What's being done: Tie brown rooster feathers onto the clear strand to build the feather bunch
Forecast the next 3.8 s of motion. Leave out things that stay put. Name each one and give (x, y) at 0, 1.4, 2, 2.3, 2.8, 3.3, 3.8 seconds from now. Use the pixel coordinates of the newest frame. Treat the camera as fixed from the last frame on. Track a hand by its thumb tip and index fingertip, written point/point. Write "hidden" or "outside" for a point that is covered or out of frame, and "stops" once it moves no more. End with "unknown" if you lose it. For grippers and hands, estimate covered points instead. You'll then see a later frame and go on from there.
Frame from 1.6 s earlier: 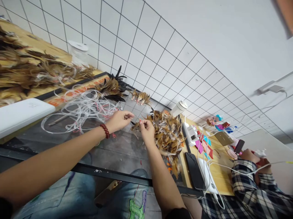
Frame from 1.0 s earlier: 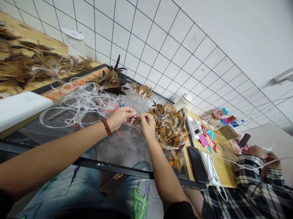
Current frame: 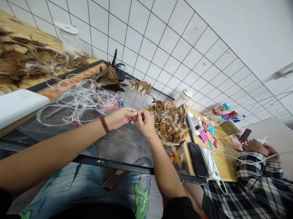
left hand: (139, 115)/(136, 116) (136, 115)/(134, 117) (132, 110)/(131, 108) (139, 114)/(137, 114) (133, 111)/(133, 110) (138, 113)/(135, 112) (133, 109)/(133, 109)
right hand: (138, 114)/(136, 116) (137, 114)/(135, 117) (135, 116)/(134, 117) (139, 112)/(139, 113) (144, 112)/(144, 113) (140, 111)/(139, 111) (146, 110)/(144, 112)

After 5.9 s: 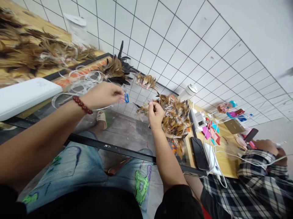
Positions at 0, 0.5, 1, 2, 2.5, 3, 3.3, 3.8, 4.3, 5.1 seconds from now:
blue thread snips: (126, 97) (126, 97) (127, 97) (133, 90) (144, 100) (140, 98) (137, 96) (133, 94) stops
small brown feather bunch: (143, 110) (141, 110) (141, 110) (142, 111) (141, 112) (143, 109) (141, 107) stops
left hand: (125, 101)/(125, 101) (120, 99)/(121, 101) (127, 100)/(125, 99) (129, 84)/(128, 89) (139, 102)/(141, 105) (145, 106)/(148, 104) (146, 99)/(144, 99) (146, 100)/(142, 100) (143, 96)/(142, 96) (147, 99)/(145, 100)
right hand: (151, 104)/(148, 106) (146, 106)/(144, 108) (144, 108)/(145, 106) (146, 112)/(147, 114) (141, 111)/(141, 112) (148, 107)/(146, 107) (145, 106)/(144, 108) (149, 104)/(149, 104) (146, 105)/(145, 103) (148, 104)/(149, 103)

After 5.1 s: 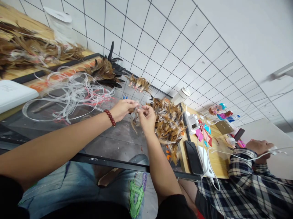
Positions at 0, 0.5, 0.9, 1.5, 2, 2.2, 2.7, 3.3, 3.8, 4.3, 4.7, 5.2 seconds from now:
small brown feather bunch: (135, 111) (126, 107) (132, 111) (134, 112) (133, 111) (133, 112) (127, 107) (133, 111) (136, 109) (136, 112) (129, 108) (136, 114)
left hand: (140, 104)/(138, 105) (130, 96)/(128, 98) (140, 104)/(137, 105) (141, 105)/(137, 109) (141, 105)/(138, 106) (141, 106)/(139, 107) (131, 97)/(130, 97) (137, 105)/(137, 105) (139, 103)/(135, 105) (142, 109)/(140, 111) (136, 100)/(134, 103) (143, 108)/(142, 109)
right hand: (141, 109)/(142, 108) (139, 107)/(139, 108) (142, 107)/(140, 110) (140, 106)/(139, 107) (140, 105)/(142, 106) (139, 105)/(143, 106) (136, 114)/(139, 115) (149, 105)/(148, 106) (143, 105)/(142, 104) (144, 106)/(142, 108) (132, 128)/(137, 129) (149, 104)/(148, 109)

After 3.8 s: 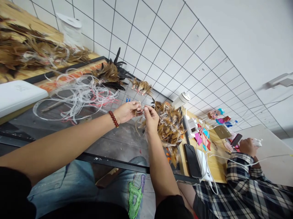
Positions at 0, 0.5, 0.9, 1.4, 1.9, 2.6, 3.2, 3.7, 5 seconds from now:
small brown feather bunch: (139, 111) (139, 114) (132, 110) (139, 116) (138, 117) (138, 114) (134, 111) (139, 115) (136, 113)
left hand: (142, 106)/(138, 107) (145, 112)/(143, 113) (139, 103)/(137, 105) (146, 111)/(144, 111) (145, 112)/(143, 113) (145, 108)/(143, 109) (142, 104)/(139, 106) (147, 110)/(144, 110) (143, 106)/(140, 108)
right hand: (146, 107)/(145, 106) (146, 109)/(145, 110) (134, 129)/(139, 130) (152, 107)/(151, 111) (150, 110)/(150, 108) (143, 109)/(142, 113) (144, 127)/(141, 126) (143, 112)/(143, 114) (145, 111)/(144, 112)

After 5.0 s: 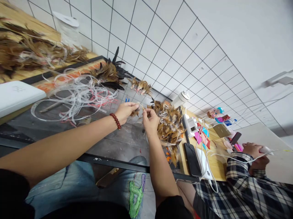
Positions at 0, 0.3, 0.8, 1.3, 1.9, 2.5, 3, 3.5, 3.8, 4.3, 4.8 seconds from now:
small brown feather bunch: (135, 113) (137, 114) (137, 114) (138, 115) (139, 115) (139, 116) (138, 118) (139, 118) (138, 116) (133, 112) (137, 113)
left hand: (142, 106)/(140, 108) (145, 109)/(142, 109) (145, 108)/(142, 111) (146, 110)/(142, 114) (147, 110)/(144, 111) (148, 111)/(145, 112) (148, 114)/(143, 117) (148, 114)/(144, 118) (147, 111)/(143, 114) (140, 104)/(138, 107) (145, 106)/(143, 108)
right hand: (145, 111)/(143, 112) (143, 111)/(142, 112) (143, 111)/(143, 106) (146, 113)/(142, 103) (145, 110)/(143, 107) (147, 109)/(147, 109) (145, 111)/(144, 110) (148, 109)/(146, 110) (147, 109)/(143, 106) (145, 120)/(144, 121) (146, 110)/(146, 114)

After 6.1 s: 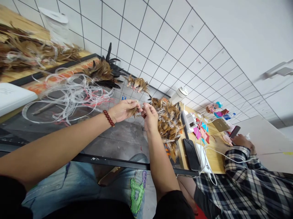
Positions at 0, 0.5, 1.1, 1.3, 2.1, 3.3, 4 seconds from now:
small brown feather bunch: (133, 112) (132, 114) (134, 114) (134, 116) (133, 117) (127, 108) (127, 107)
left hand: (140, 104)/(138, 106) (140, 107)/(138, 110) (142, 108)/(139, 110) (143, 111)/(141, 112) (144, 112)/(140, 114) (133, 97)/(132, 99) (130, 97)/(131, 99)
right hand: (146, 104)/(144, 105) (141, 108)/(141, 106) (142, 109)/(142, 110) (143, 109)/(142, 110) (144, 106)/(144, 107) (142, 115)/(138, 113) (146, 104)/(145, 107)

